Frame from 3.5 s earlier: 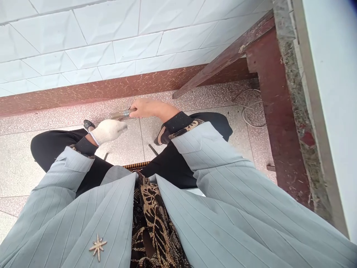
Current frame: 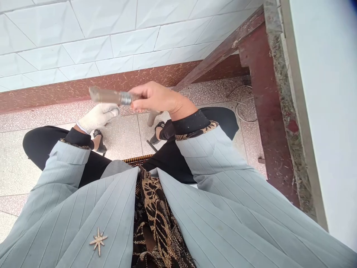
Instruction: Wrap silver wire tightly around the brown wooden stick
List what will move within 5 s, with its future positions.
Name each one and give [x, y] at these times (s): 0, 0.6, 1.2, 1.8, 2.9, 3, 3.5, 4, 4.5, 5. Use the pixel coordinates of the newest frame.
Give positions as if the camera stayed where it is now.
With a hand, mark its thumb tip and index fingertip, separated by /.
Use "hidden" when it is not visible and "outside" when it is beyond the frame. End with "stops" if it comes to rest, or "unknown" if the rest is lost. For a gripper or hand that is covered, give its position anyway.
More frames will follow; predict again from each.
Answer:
brown forked wooden stick: [129, 98] [126, 121] [135, 90] [137, 92] [138, 100] [138, 84] [134, 105] [137, 94] [133, 110] [131, 122]
coil of silver wire: [114, 112] [110, 109] [123, 119] [115, 107] [116, 110] [121, 116] [126, 120] [120, 112] [124, 121] [119, 115]
slim reddish-brown metal tool: hidden [114, 113] [116, 108] hidden hidden [109, 108] [107, 112] [105, 112] [104, 112] hidden
left hand: [117, 113]/[118, 119] [110, 110]/[112, 115] [125, 120]/[123, 125] [117, 109]/[118, 114] [118, 112]/[120, 117] [124, 116]/[123, 122] [135, 120]/[129, 127] [126, 114]/[125, 117] [125, 121]/[123, 126] [122, 115]/[120, 119]
right hand: [130, 108]/[131, 108] [130, 125]/[134, 126] [134, 95]/[137, 97] [132, 100]/[138, 103] [132, 107]/[138, 108] [133, 88]/[141, 94] [135, 111]/[139, 112] [133, 102]/[138, 104] [134, 115]/[139, 114] [135, 124]/[136, 125]

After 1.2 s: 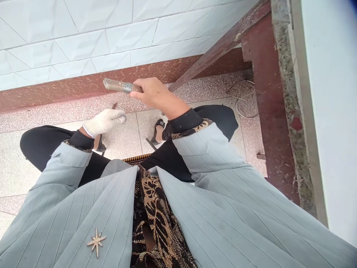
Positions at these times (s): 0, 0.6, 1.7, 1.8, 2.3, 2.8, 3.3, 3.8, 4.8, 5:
brown forked wooden stick: [133, 88] [135, 90] [136, 98] [136, 82] [133, 103] [135, 92] [131, 108] [130, 121] [131, 95] [135, 84]
coil of silver wire: [122, 118] [113, 106] [114, 109] [120, 115] [125, 119] [118, 111] [122, 119] [117, 113] [121, 116] [122, 116]
slim reddish-brown metal tool: [114, 107] hidden hidden [106, 107] [104, 112] [102, 112] [101, 112] hidden hidden [101, 125]
left hand: [123, 119]/[121, 124] [114, 108]/[116, 113] [116, 110]/[118, 116] [122, 115]/[122, 121] [134, 119]/[127, 126] [125, 112]/[123, 116] [123, 120]/[122, 125] [120, 114]/[119, 118] unknown
right hand: [132, 93]/[135, 95] [130, 98]/[136, 101] [130, 106]/[136, 106] [131, 86]/[139, 92] [134, 109]/[137, 110] [131, 100]/[136, 103] [133, 113]/[138, 112] [134, 123]/[135, 124] [129, 103]/[132, 105] [133, 89]/[138, 92]

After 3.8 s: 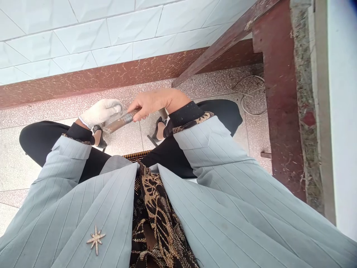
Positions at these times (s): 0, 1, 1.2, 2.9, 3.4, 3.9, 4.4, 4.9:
brown forked wooden stick: [131, 116] [132, 89] [137, 77] [131, 114] [136, 77] [134, 116] [134, 84] [132, 98]
coil of silver wire: [118, 109] [122, 111] [123, 112] [115, 106] [124, 111] [120, 110] [125, 113] [118, 106]
right hand: [134, 119]/[135, 119] [130, 97]/[133, 99] [134, 83]/[139, 86] [135, 118]/[136, 120] [131, 81]/[137, 86] [137, 119]/[137, 119] [130, 91]/[132, 93] [131, 105]/[128, 105]

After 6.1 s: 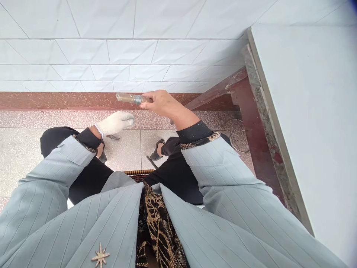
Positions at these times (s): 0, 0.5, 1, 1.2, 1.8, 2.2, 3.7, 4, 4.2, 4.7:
brown forked wooden stick: [143, 100] [145, 96] [142, 119] [150, 114] [146, 116] [153, 80] [144, 124] [152, 98] [151, 91] [143, 125]
coil of silver wire: [129, 121] [127, 106] [130, 116] [131, 109] [129, 112] [133, 105] [127, 111] [128, 108] [134, 119] [130, 117]
left hand: [132, 121]/[129, 126] [129, 107]/[129, 112] [133, 117]/[129, 121] [134, 114]/[131, 117] [133, 113]/[128, 118] [139, 102]/[133, 112] [129, 113]/[128, 117] [130, 111]/[130, 116] [135, 119]/[132, 124] [131, 116]/[129, 120]
right hand: [140, 107]/[141, 107] [138, 102]/[143, 106] [142, 124]/[145, 125] [144, 123]/[145, 123] [146, 120]/[150, 120] [148, 80]/[156, 89] [145, 127]/[146, 128] [146, 105]/[147, 106] [142, 93]/[150, 99] [145, 128]/[145, 128]

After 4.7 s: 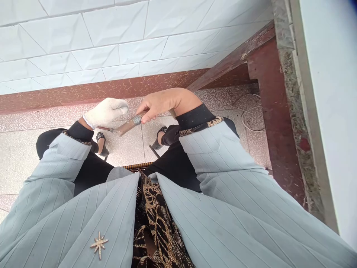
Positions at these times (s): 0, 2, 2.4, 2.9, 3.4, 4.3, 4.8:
brown forked wooden stick: [140, 118] [139, 97] [143, 113] [145, 79] [141, 114] [141, 86] [142, 119]
coil of silver wire: [124, 110] [124, 109] [126, 112] [126, 109] [125, 113] [131, 114] [126, 112]
left hand: [125, 109]/[124, 114] [128, 108]/[126, 114] [128, 113]/[126, 118] [129, 109]/[128, 116] [126, 114]/[125, 119] [131, 114]/[132, 120] [129, 112]/[127, 117]
right hand: [142, 121]/[142, 121] [135, 101]/[141, 104] [146, 115]/[149, 114] [135, 83]/[147, 86] [141, 111]/[146, 112] [137, 92]/[145, 96] [144, 122]/[146, 124]

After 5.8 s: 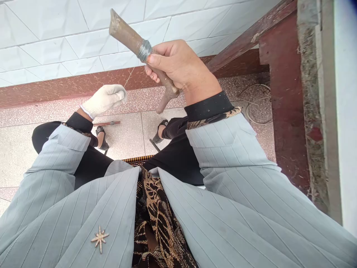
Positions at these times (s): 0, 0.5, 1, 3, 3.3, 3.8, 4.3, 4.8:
brown forked wooden stick: [149, 57] [141, 108] [140, 82] [141, 88] [143, 86] [142, 97] [143, 94] [145, 65]
coil of silver wire: [121, 95] [123, 104] [121, 95] [123, 100] [130, 107] [129, 106] [128, 106] [125, 100]
left hand: [125, 95]/[124, 102] [125, 104]/[124, 110] [125, 96]/[126, 103] [129, 101]/[126, 108] [132, 108]/[131, 113] [128, 101]/[127, 106] [128, 106]/[129, 112] [125, 100]/[127, 106]
right hand: [138, 65]/[149, 71] [144, 111]/[148, 110] [135, 91]/[139, 92] [138, 98]/[138, 97] [141, 94]/[146, 93] [141, 105]/[139, 103] [143, 101]/[148, 98] [136, 71]/[147, 77]

